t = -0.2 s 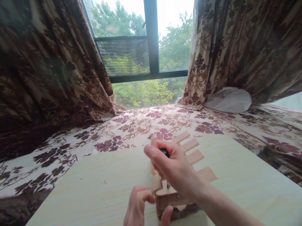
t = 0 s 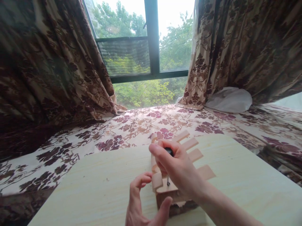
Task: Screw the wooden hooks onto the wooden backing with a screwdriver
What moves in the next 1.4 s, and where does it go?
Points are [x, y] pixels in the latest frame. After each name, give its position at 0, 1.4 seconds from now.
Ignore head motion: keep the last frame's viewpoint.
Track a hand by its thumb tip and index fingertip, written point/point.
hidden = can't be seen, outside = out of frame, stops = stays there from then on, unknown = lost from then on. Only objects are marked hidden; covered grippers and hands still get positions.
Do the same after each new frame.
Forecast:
black-handled screwdriver: [168, 159] [180, 176]
left hand: [165, 198]/[149, 181] [165, 196]/[162, 185]
right hand: [150, 145]/[164, 161] [162, 154]/[176, 177]

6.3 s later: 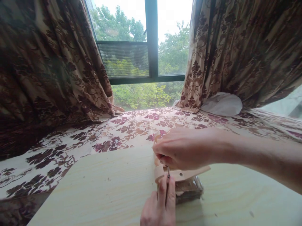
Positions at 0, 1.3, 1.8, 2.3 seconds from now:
black-handled screwdriver: [168, 159] [168, 159] [169, 155] [171, 154]
right hand: [166, 157]/[170, 161] [153, 158]/[167, 162] [163, 155]/[170, 154] [169, 155]/[171, 156]

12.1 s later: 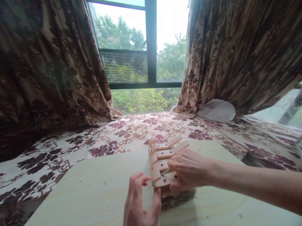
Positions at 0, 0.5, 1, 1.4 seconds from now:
left hand: [156, 190]/[151, 180] [157, 191]/[155, 176] stops

